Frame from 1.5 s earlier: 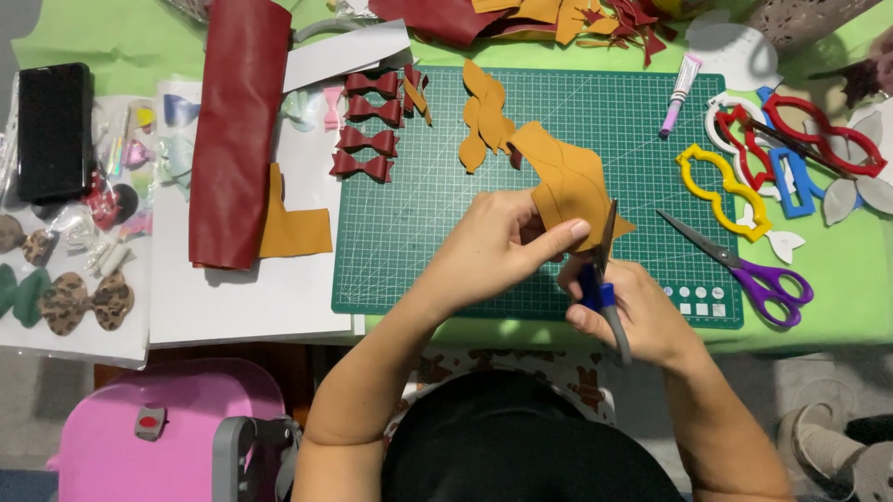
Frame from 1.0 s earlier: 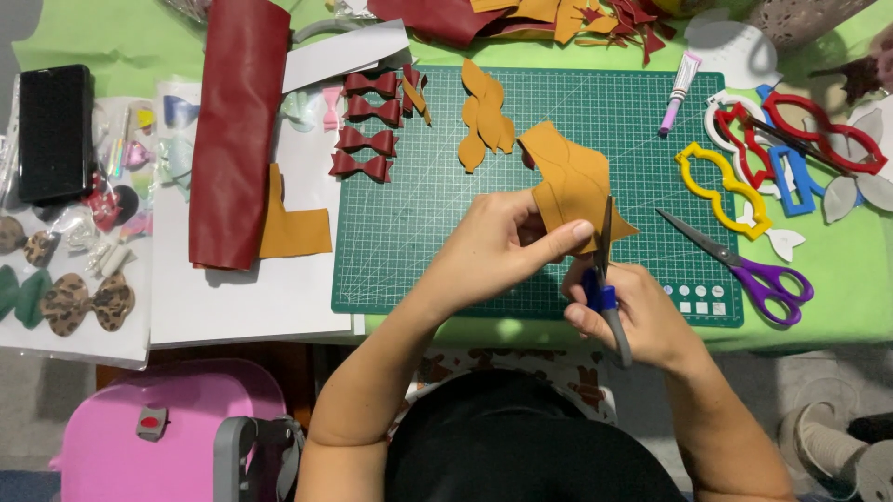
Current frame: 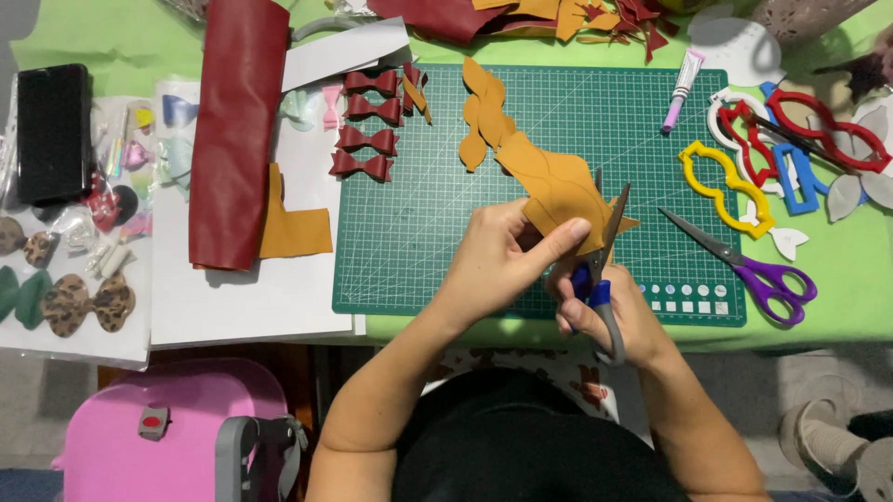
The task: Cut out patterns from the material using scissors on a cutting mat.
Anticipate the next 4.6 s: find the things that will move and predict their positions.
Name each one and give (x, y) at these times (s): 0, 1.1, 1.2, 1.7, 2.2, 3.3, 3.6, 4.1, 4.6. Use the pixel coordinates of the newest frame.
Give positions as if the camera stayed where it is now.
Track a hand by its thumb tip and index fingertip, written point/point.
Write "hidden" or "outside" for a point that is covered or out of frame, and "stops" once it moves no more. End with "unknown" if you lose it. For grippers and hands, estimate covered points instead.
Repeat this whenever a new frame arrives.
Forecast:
mustard leather piece with traced bow pattern: (558, 192) (561, 189) (562, 188) (565, 177) (572, 177) (580, 188) (581, 191) (585, 195) (590, 200)
left hand: (588, 220)/(581, 232) (588, 230)/(573, 244) (588, 229)/(575, 234) (572, 218)/(547, 155) (581, 225)/(559, 155) (588, 230)/(565, 148) (584, 233)/(559, 154) (587, 234)/(569, 146) (590, 240)/(579, 148)
right hand: (555, 305)/(563, 322) (557, 309)/(575, 328) (554, 307)/(572, 326) (549, 310)/(553, 310) (557, 303)/(564, 306) (567, 302)/(581, 330) (565, 307)/(587, 326) (573, 310)/(583, 331) (574, 312)/(597, 324)

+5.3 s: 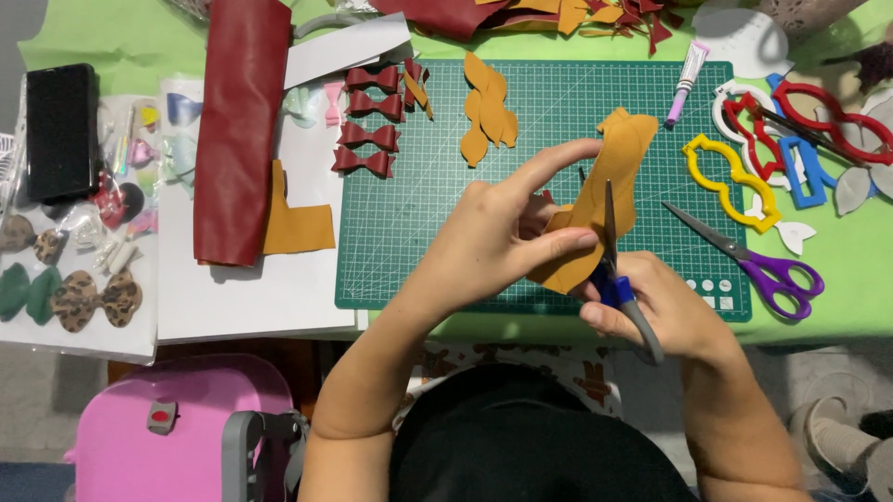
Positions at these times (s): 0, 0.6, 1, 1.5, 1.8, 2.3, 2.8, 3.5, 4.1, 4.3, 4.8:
blue and grey scissors: (614, 276) (613, 277) (612, 279) (610, 265) (610, 266) (609, 262) (612, 255) (616, 246) stops
mustard leather piece with traced bow pattern: (597, 206) (597, 212) (592, 218) (590, 216) (592, 213) (594, 213) (595, 224) (598, 235) (596, 228) (598, 230) (592, 225)
left hand: (594, 245)/(599, 146) (594, 252)/(602, 156) (583, 221)/(591, 169) (584, 239)/(578, 153) (584, 239)/(574, 148) (587, 240)/(578, 148) (593, 209)/(579, 226) (592, 219)/(577, 241) (589, 217)/(568, 146) (594, 223)/(568, 142) (589, 218)/(565, 141)
right hand: (579, 312)/(600, 316) (578, 313)/(608, 317) (576, 311)/(604, 316) (561, 304)/(576, 298) (563, 305)/(583, 304) (563, 309)/(574, 314) (553, 302)/(578, 312) (544, 314)/(554, 297) (549, 297)/(563, 310) (553, 292)/(574, 297) (571, 294)/(572, 299)

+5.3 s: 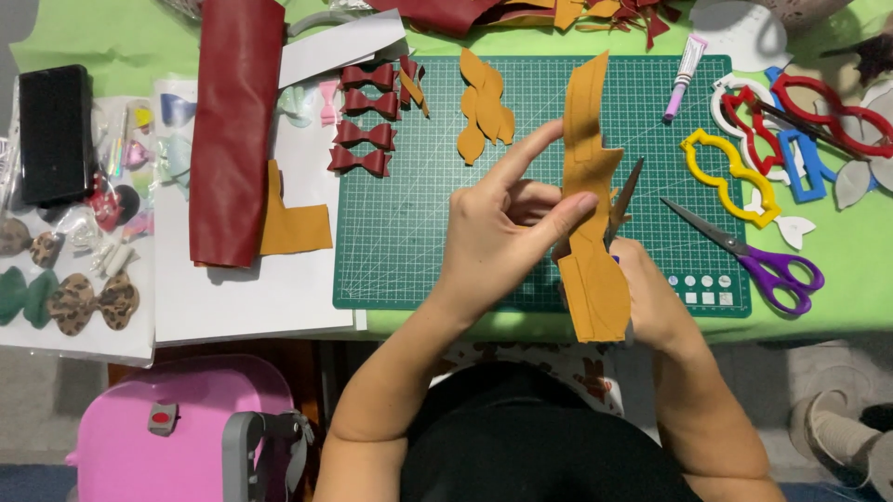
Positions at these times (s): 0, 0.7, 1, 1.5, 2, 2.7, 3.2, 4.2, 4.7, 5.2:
blue and grey scissors: (611, 244) (613, 258) (611, 259) (602, 265) (600, 263) (608, 264) stops
mustard leather piece with traced bow pattern: (590, 226) (587, 233) (583, 233) (573, 238) (568, 245) (566, 251) (569, 251) (567, 258) (585, 280) (583, 281)
left hand: (590, 205)/(564, 127) (592, 215)/(570, 128) (589, 220)/(566, 129) (588, 207)/(586, 202) (588, 209)/(586, 215) (589, 215)/(591, 223) (593, 218)/(593, 223) (583, 212)/(592, 218) (593, 222)/(603, 233) (591, 221)/(604, 228)
right hand: (569, 285)/(584, 290) (573, 286)/(578, 284) (572, 287)/(598, 297) (561, 296)/(582, 306) (551, 296)/(563, 299) (567, 302)/(581, 303) (574, 301)/(590, 302) (572, 294)/(589, 306) (566, 297)/(566, 291) (573, 295)/(577, 299)

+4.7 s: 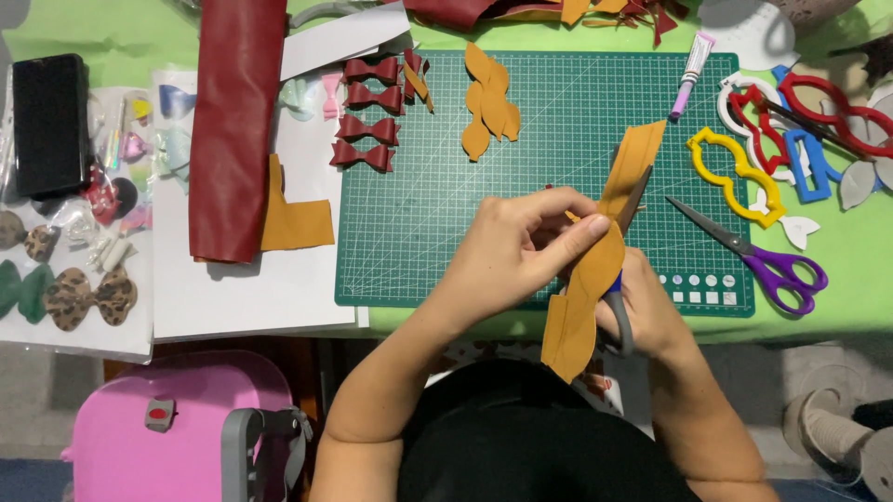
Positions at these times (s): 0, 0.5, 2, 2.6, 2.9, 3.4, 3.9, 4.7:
blue and grey scissors: (617, 262) (614, 263) (620, 258) (670, 213) (686, 190) (662, 205) (598, 271) (595, 257)
mustard leather piece with traced bow pattern: (589, 279) (586, 280) (575, 226) (579, 230) (576, 278) (589, 151) (570, 161) (570, 141)
red and mustard leather offcut strip: hidden hidden (657, 198) (587, 95) stops
left hand: (598, 220)/(608, 231) (596, 219)/(608, 226) (592, 216)/(596, 217) (602, 228)/(602, 224) (549, 160)/(592, 166) (588, 199)/(582, 196) (570, 191)/(568, 193) (573, 204)/(569, 204)
right hand: (567, 295)/(567, 289) (574, 293)/(578, 297) (582, 295)/(600, 302) (611, 240)/(612, 238) (630, 220)/(625, 215) (602, 210)/(611, 209) (563, 298)/(566, 293) (556, 289)/(568, 285)

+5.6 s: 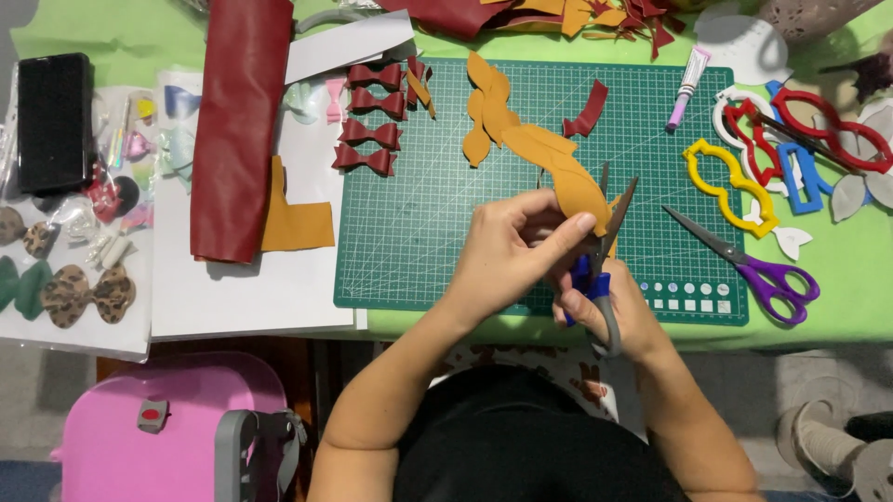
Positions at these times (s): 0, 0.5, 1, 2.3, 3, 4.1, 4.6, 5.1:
mustard leather piece with traced bow pattern: (564, 170) (561, 168) (568, 165) (587, 156) (607, 159) (612, 169) (624, 175) (627, 178)
left hand: (595, 224)/(594, 230) (588, 216)/(589, 224) (580, 214)/(571, 232) (596, 212)/(581, 234) (596, 217)/(601, 223) (592, 212)/(602, 215) (595, 215)/(603, 219) (593, 221)/(602, 227)
right hand: (548, 302)/(554, 311) (553, 297)/(559, 313) (554, 300)/(564, 311) (556, 293)/(570, 311) (558, 295)/(570, 302) (560, 290)/(577, 308) stops

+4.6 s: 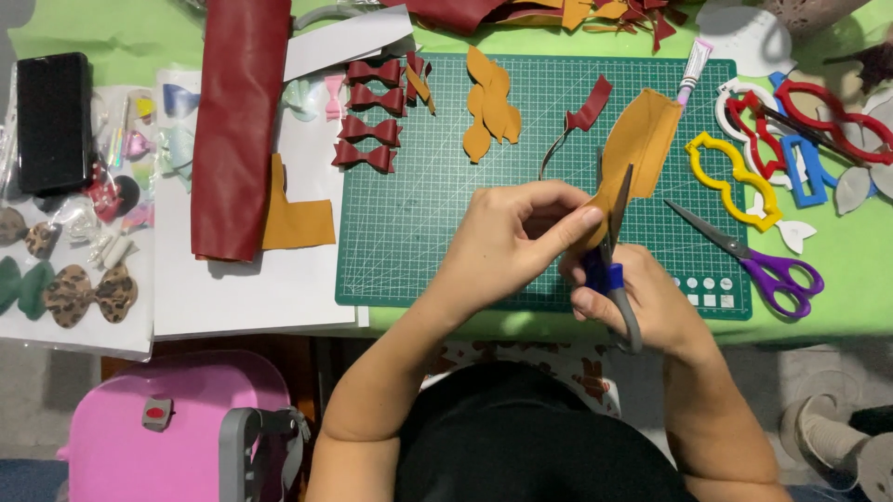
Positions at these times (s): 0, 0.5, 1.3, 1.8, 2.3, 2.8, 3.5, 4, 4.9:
mustard leather piece with traced bow pattern: (622, 170) (626, 172) (626, 189) (627, 195) (609, 199) (603, 200) (603, 201) (605, 208) (601, 218)
left hand: (594, 211)/(601, 214) (592, 217)/(601, 222) (590, 212)/(602, 217) (593, 215)/(601, 221) (590, 216)/(591, 216) (588, 218)/(586, 229) (600, 201)/(596, 206) (594, 203)/(585, 225) (592, 204)/(590, 224)
right hand: (562, 296)/(578, 300) (562, 291)/(582, 300) (571, 293)/(591, 293) (571, 294)/(598, 304) (557, 288)/(574, 297) (554, 281)/(576, 302) (552, 284)/(561, 288) (546, 280)/(553, 277) (550, 286)/(558, 288)

